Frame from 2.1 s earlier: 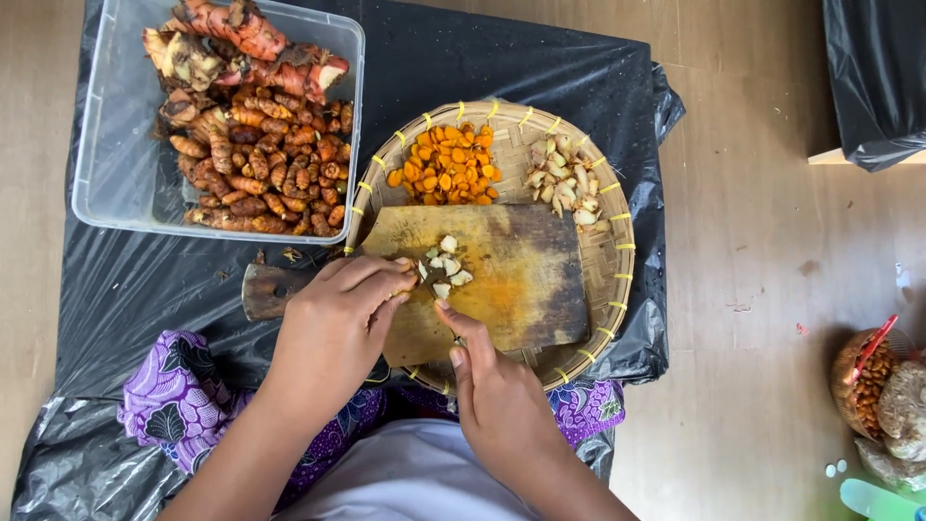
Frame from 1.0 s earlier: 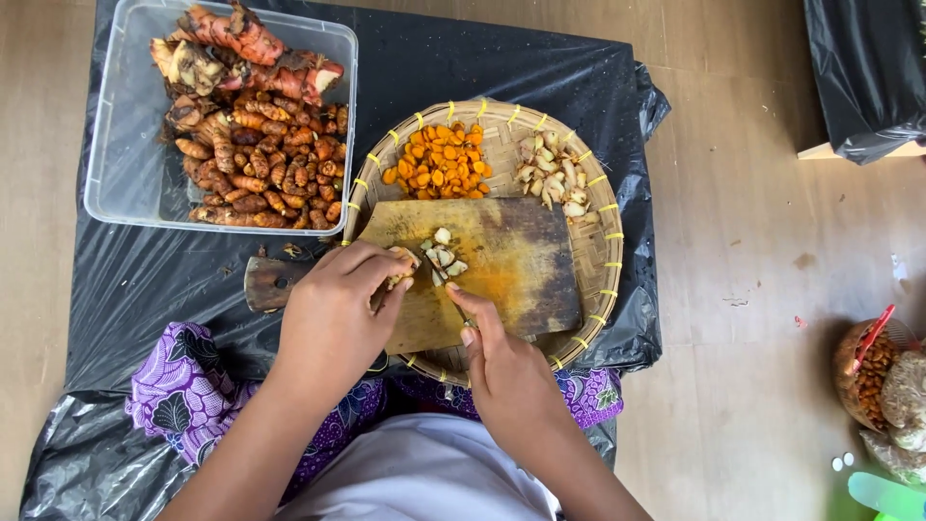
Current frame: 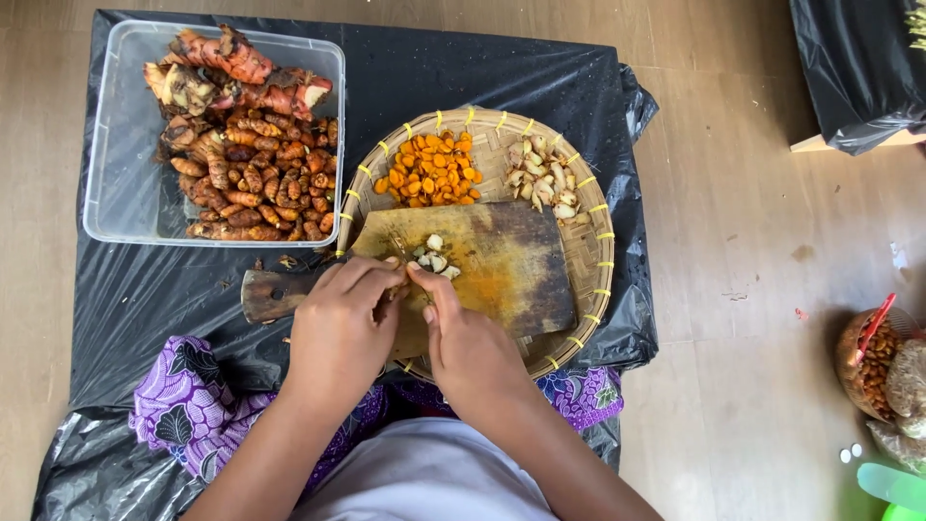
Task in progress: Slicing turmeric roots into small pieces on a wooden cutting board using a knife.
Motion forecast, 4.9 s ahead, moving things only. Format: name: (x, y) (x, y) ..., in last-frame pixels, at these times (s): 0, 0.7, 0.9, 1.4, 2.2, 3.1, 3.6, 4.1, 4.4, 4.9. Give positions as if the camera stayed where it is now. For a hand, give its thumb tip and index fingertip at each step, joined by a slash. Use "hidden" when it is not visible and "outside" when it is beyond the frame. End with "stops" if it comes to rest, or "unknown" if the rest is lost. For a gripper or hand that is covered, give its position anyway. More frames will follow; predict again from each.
small kitchen knife: (414, 269) (455, 314) (459, 312) (449, 316) (450, 308) (424, 299) (403, 271) (436, 309) (437, 308) (429, 313)
pale knobby root piece: (392, 271) (389, 280) (390, 288) (399, 290) (394, 280) stops
left hand: (385, 298)/(398, 280) (388, 296)/(390, 275) (390, 307)/(391, 285) (405, 306)/(407, 290) (388, 304)/(394, 282) stops
right hand: (434, 315)/(425, 268) (468, 352)/(470, 289) (467, 346)/(484, 279) (458, 350)/(475, 284) (463, 346)/(467, 309) (440, 343)/(432, 297) (420, 300)/(402, 268) (464, 368)/(457, 327) (455, 345)/(447, 301) (452, 364)/(449, 324)

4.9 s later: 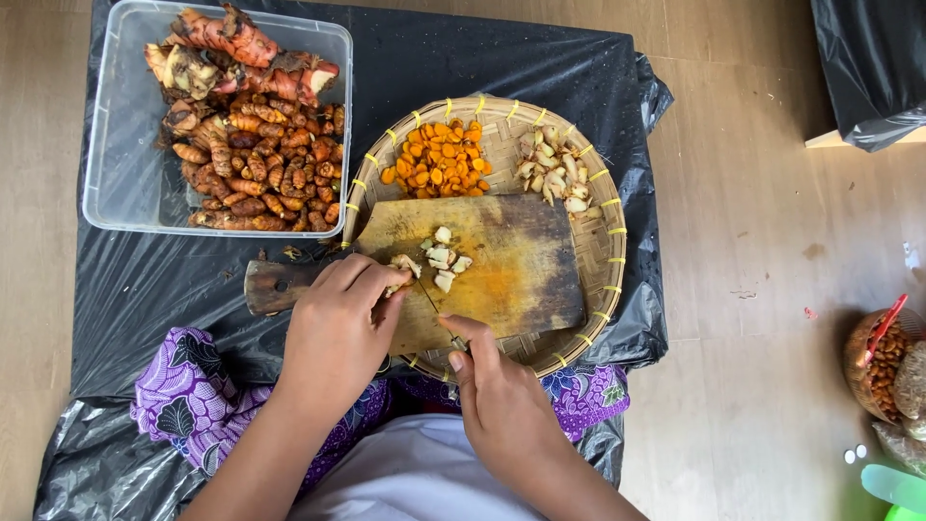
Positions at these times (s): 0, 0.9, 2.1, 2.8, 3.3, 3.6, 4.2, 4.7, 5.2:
small kitchen knife: (435, 310) (428, 281) (424, 283) (428, 292) (415, 264) (430, 287) (427, 271) (420, 263) (451, 295)
left hand: (393, 297)/(401, 281) (399, 293)/(398, 290) (394, 296)/(405, 281) (401, 283)/(401, 282) (398, 283)/(397, 278) (396, 292)/(399, 279) (409, 282)/(402, 280) (411, 293)/(403, 290) (401, 300)/(407, 286)
right hand: (457, 362)/(455, 321) (441, 303)/(428, 279) (445, 322)/(449, 315) (440, 328)/(458, 313) (424, 300)/(439, 286) (447, 329)/(462, 327) (437, 323)/(451, 294) (438, 309)/(447, 283) (470, 337)/(482, 342)

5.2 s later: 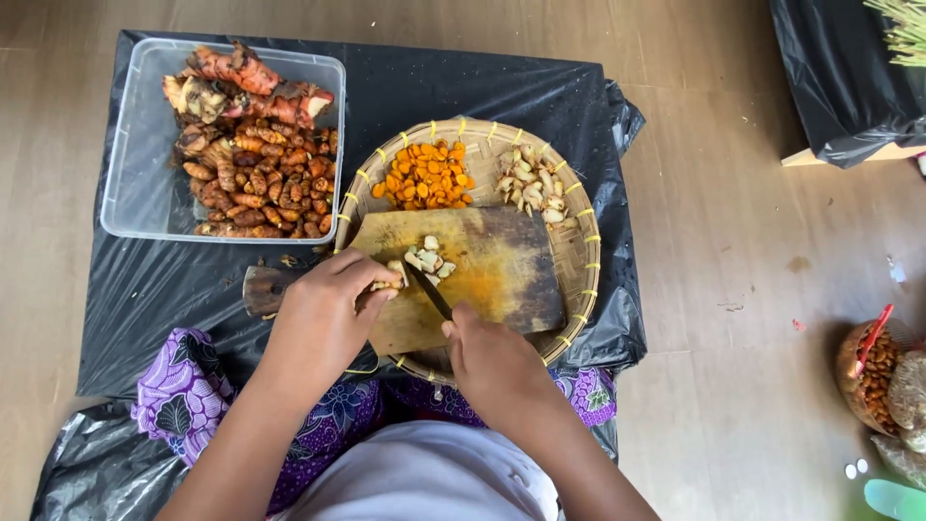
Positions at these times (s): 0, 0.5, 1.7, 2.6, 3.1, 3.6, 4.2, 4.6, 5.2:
small kitchen knife: (434, 295) (416, 298) (425, 301) (406, 272) (425, 301) (429, 302) (437, 302) (426, 283) (443, 299)
left hand: (385, 297)/(390, 283) (382, 292)/(389, 273) (384, 294)/(390, 275) (388, 284)/(390, 282) (392, 285)/(393, 280) (383, 291)/(388, 275) (384, 288)/(386, 261) (385, 294)/(391, 261) (384, 291)/(382, 261)
right hand: (452, 334)/(464, 340) (434, 330)/(448, 334) (443, 346)/(455, 336) (420, 311)/(430, 290) (441, 341)/(452, 323) (451, 350)/(463, 343) (445, 333)/(453, 306) (447, 323)/(447, 278) (457, 329)/(457, 291)

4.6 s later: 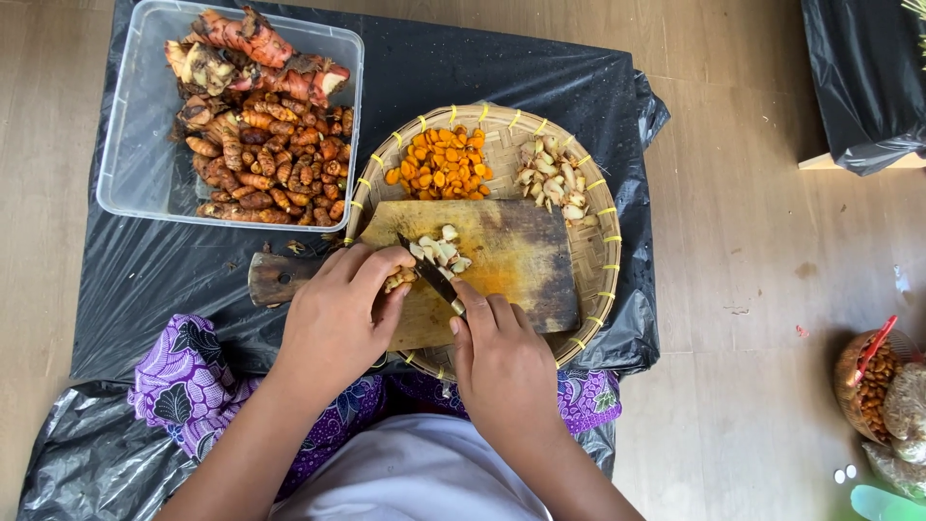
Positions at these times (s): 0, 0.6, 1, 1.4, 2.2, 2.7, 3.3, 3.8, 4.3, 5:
small kitchen knife: (438, 282) (455, 300) (437, 303) (431, 301) (430, 299) (429, 290) (456, 309) (437, 300) (429, 292) (429, 292)
left hand: (395, 292)/(403, 259) (394, 289)/(395, 258) (396, 289)/(402, 278) (394, 293)/(403, 278) (401, 291)/(397, 283) (399, 286)/(395, 279) (394, 295)/(404, 273) (389, 290)/(401, 268) (391, 289)/(399, 271) (389, 290)/(398, 275)
right hand: (459, 325)/(462, 279) (469, 331)/(470, 291) (459, 351)/(462, 317) (452, 340)/(468, 337) (445, 344)/(459, 343) (445, 335)/(459, 331) (478, 348)/(491, 348) (454, 342)/(460, 312) (446, 335)/(463, 325) (443, 336)/(456, 333)

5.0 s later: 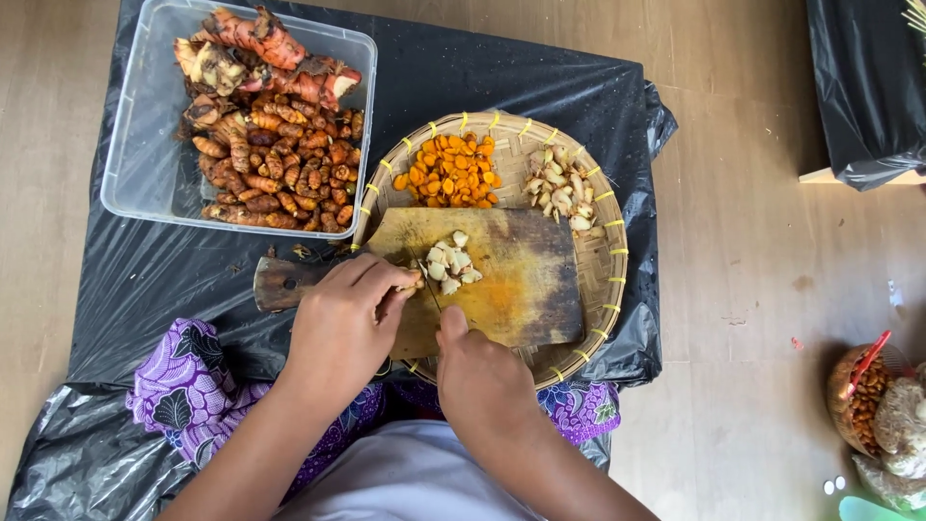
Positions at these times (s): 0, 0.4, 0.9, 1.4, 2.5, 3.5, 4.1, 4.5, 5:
small kitchen knife: (434, 297) (424, 279) (437, 306) (439, 303) (429, 287) (448, 307) stops
left hand: (396, 296)/(406, 282) (393, 294)/(400, 282) (397, 297)/(407, 283) (397, 298)/(407, 277) (392, 295)/(407, 276) (402, 314)/(404, 297) (406, 306)/(407, 266) (407, 312)/(406, 259) (406, 316)/(410, 263)
right hand: (447, 342)/(461, 339) (436, 323)/(455, 301) (469, 362)/(471, 345) (456, 349)/(471, 350) (458, 344)/(457, 320) (462, 345)/(479, 347) stops

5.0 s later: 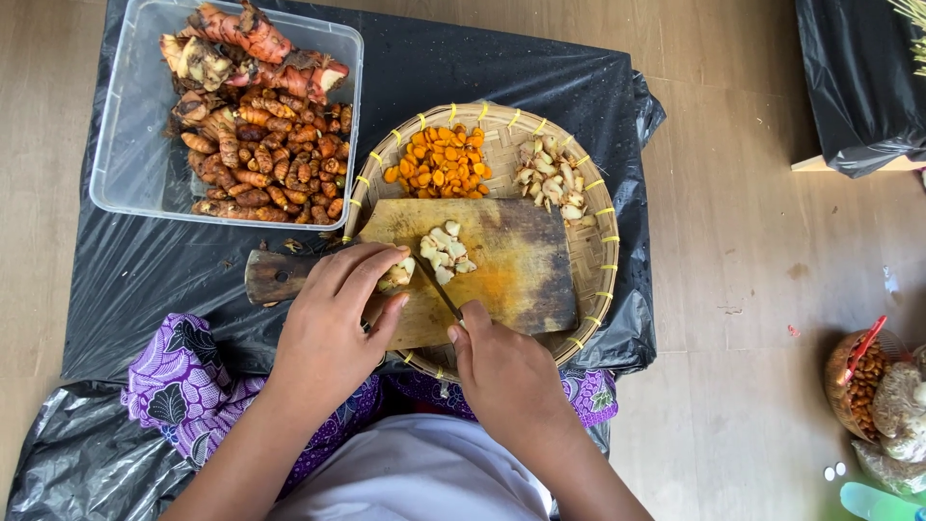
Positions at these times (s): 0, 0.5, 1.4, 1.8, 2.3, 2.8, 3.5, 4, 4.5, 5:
small kitchen knife: (444, 295) (445, 292) (432, 297) (414, 269) (438, 299) (423, 285) (432, 298) (416, 271) (426, 290) (416, 270)
left hand: (399, 304)/(402, 250) (395, 298)/(403, 264) (397, 289)/(396, 262) (405, 276)/(403, 264) (401, 281)/(401, 266) (399, 282)/(394, 268) (399, 284)/(398, 274) (404, 270)/(403, 272) (398, 273)/(399, 267) (403, 267)/(397, 263)
right hand: (460, 332)/(475, 332) (462, 333)/(474, 334) (445, 338)/(456, 328) (427, 303)/(439, 306) (457, 345)/(471, 344) (438, 328)/(457, 325) (448, 343)/(461, 334) (428, 307)/(440, 302) (437, 330)/(448, 333) (430, 306)/(441, 303)

